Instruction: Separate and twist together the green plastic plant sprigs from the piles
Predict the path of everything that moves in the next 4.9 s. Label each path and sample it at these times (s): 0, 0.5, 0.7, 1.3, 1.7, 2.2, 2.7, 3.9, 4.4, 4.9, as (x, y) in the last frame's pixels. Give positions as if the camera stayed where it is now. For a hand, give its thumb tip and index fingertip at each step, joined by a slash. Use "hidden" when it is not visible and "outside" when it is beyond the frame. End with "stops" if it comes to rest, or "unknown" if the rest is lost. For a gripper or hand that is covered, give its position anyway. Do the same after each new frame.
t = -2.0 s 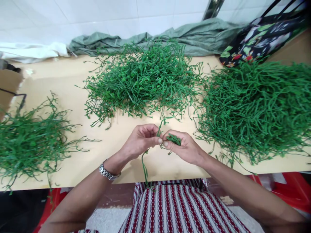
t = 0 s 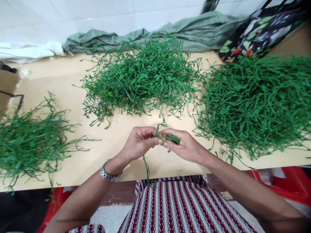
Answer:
long green plastic stem: (151, 144) (150, 148) (149, 149) (148, 146) (152, 143) (167, 148) (169, 138) (80, 147) hidden hidden
small bundle of green plastic sprigs: (173, 138) (175, 140) (173, 142) (169, 141) (175, 138) (184, 138) (188, 133) (188, 132) (178, 140) outside
left hand: (165, 141)/(158, 144) (168, 145)/(164, 140) (163, 141)/(162, 145) (163, 139)/(161, 140) (171, 138)/(165, 136) (182, 138)/(180, 139) (181, 130)/(181, 128) (99, 128)/(99, 124) unknown
right hand: (162, 143)/(159, 140) (164, 142)/(165, 145) (165, 142)/(166, 146) (168, 139)/(162, 137) (171, 135)/(167, 135) (185, 137)/(182, 136) (181, 127)/(175, 134) (183, 135)/(182, 136) (190, 140)/(181, 137) outside

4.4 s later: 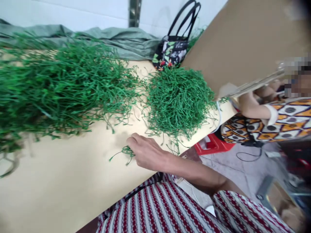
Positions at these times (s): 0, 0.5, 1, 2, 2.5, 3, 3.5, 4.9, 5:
small bundle of green plastic sprigs: (129, 151) (217, 67) (213, 63) hidden hidden hidden hidden hidden hidden
right hand: (141, 146)/(131, 146) (212, 73)/(205, 74) (209, 62)/(204, 62) (164, 70)/(165, 63) (80, 81)/(63, 52) (85, 72)/(85, 68) (71, 79)/(64, 58) (94, 77)/(103, 77) (98, 85)/(108, 84)

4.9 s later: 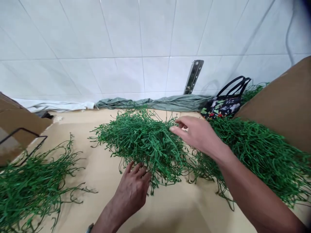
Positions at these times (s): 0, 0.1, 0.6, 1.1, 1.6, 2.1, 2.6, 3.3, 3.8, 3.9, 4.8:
branching green plastic sprig cluster: hidden hidden hidden (177, 73) (153, 194) (167, 195) (136, 185) (130, 188) hidden (123, 225) (167, 215)
left hand: (148, 182)/(152, 181) (148, 176)/(152, 173) (162, 169)/(164, 158) (153, 149)/(158, 132) (154, 143)/(155, 126) (152, 199)/(159, 182) (136, 179)/(136, 178) (132, 174)/(129, 172) outside (110, 206)/(110, 201) (166, 207)/(164, 194)
right hand: (174, 134)/(176, 132) (169, 134)/(173, 132) (160, 128)/(161, 124) (179, 74)/(177, 76) (162, 174)/(155, 175) (192, 183)/(183, 180) (197, 196)/(186, 187) (213, 187)/(203, 181) (158, 179)/(148, 180) (157, 173)/(147, 172) (172, 200)/(180, 208)

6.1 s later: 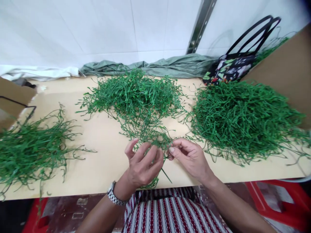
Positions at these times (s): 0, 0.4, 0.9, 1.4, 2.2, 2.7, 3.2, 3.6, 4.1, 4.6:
branching green plastic sprig cluster: (155, 157) (160, 151) (172, 155) (167, 160) (176, 151) (180, 157) (173, 159) (171, 163) (167, 159) (164, 159)
left hand: (156, 155)/(163, 158) (162, 160)/(166, 163) (167, 160)/(171, 154) (167, 148)/(165, 152) (167, 158)/(170, 165) (180, 152)/(182, 156) (178, 151)/(183, 152) (181, 152)/(180, 158) (177, 155)/(174, 164) (177, 149)/(175, 160)
right hand: (169, 150)/(170, 151) (174, 145)/(176, 149) (186, 145)/(185, 145) (177, 152)/(179, 157) (185, 149)/(183, 138) (184, 162)/(184, 147) (190, 154)/(183, 148) (190, 150)/(184, 147) (189, 152)/(183, 150) (184, 153)/(179, 149)

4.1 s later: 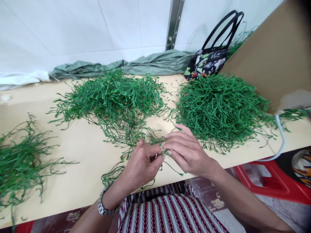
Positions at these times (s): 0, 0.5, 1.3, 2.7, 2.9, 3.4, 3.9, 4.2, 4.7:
branching green plastic sprig cluster: (148, 162) (145, 162) (151, 162) (152, 167) (151, 169) (152, 166) (151, 162) (152, 166) (150, 167)
small bundle of green plastic sprigs: hidden (168, 149) (178, 139) (174, 152) (172, 153) (171, 159) (175, 147) (174, 153) (177, 162)
left hand: (159, 155)/(157, 165) (159, 149)/(157, 161) (163, 149)/(162, 159) (160, 154)/(158, 159) (160, 154)/(159, 158) (161, 157)/(156, 165) (165, 147)/(158, 156) (166, 150)/(164, 158) (166, 156)/(153, 162)
right hand: (170, 151)/(163, 150) (165, 153)/(161, 148) (171, 143)/(165, 136) (170, 155)/(164, 152) (170, 154)/(165, 153) (171, 157)/(170, 160) (169, 149)/(168, 147) (169, 152)/(166, 151) (172, 159)/(180, 165)

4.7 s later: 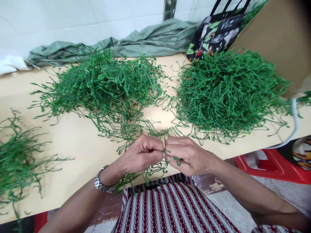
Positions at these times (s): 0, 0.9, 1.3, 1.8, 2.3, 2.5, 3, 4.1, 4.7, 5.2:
branching green plastic sprig cluster: (147, 167) (145, 164) (142, 168) (140, 170) (141, 165) (141, 169) (138, 163) (143, 166) (145, 168) (144, 168)
small bundle of green plastic sprigs: (177, 160) (174, 144) (173, 150) (177, 147) (171, 143) (169, 152) (168, 149) (171, 150) (168, 157) (168, 151)
left hand: (164, 154)/(149, 161) (163, 140)/(162, 137) (165, 155)/(158, 157) (162, 156)/(158, 162) (161, 143)/(158, 147) (161, 149)/(159, 158) (162, 140)/(161, 144) (149, 154)/(152, 158) (154, 160)/(146, 169) (153, 157)/(148, 165)
right hand: (171, 156)/(180, 163) (163, 145)/(165, 148) (163, 152)/(163, 153) (167, 153)/(172, 156) (162, 147)/(162, 145) (170, 150)/(168, 155) (159, 152)/(157, 152) (161, 156)/(157, 153) (167, 156)/(160, 160) (161, 154)/(163, 160)

